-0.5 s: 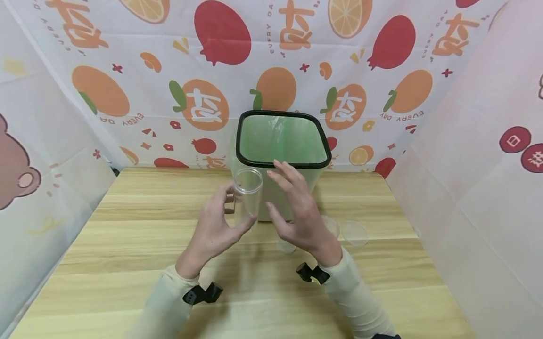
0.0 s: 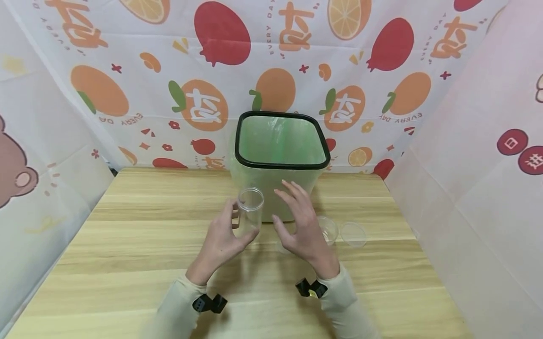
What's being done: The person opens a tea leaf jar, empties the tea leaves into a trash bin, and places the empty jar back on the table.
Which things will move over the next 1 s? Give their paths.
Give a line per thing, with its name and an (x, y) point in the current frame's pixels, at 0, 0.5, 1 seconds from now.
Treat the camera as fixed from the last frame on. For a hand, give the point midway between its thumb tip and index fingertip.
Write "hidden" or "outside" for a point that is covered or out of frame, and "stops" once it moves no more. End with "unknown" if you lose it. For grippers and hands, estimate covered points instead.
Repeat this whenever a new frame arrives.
tall clear plastic jar: (249, 214) (254, 223) (258, 226)
left hand: (236, 217) (241, 225) (243, 229)
right hand: (260, 205) (271, 203) (275, 201)

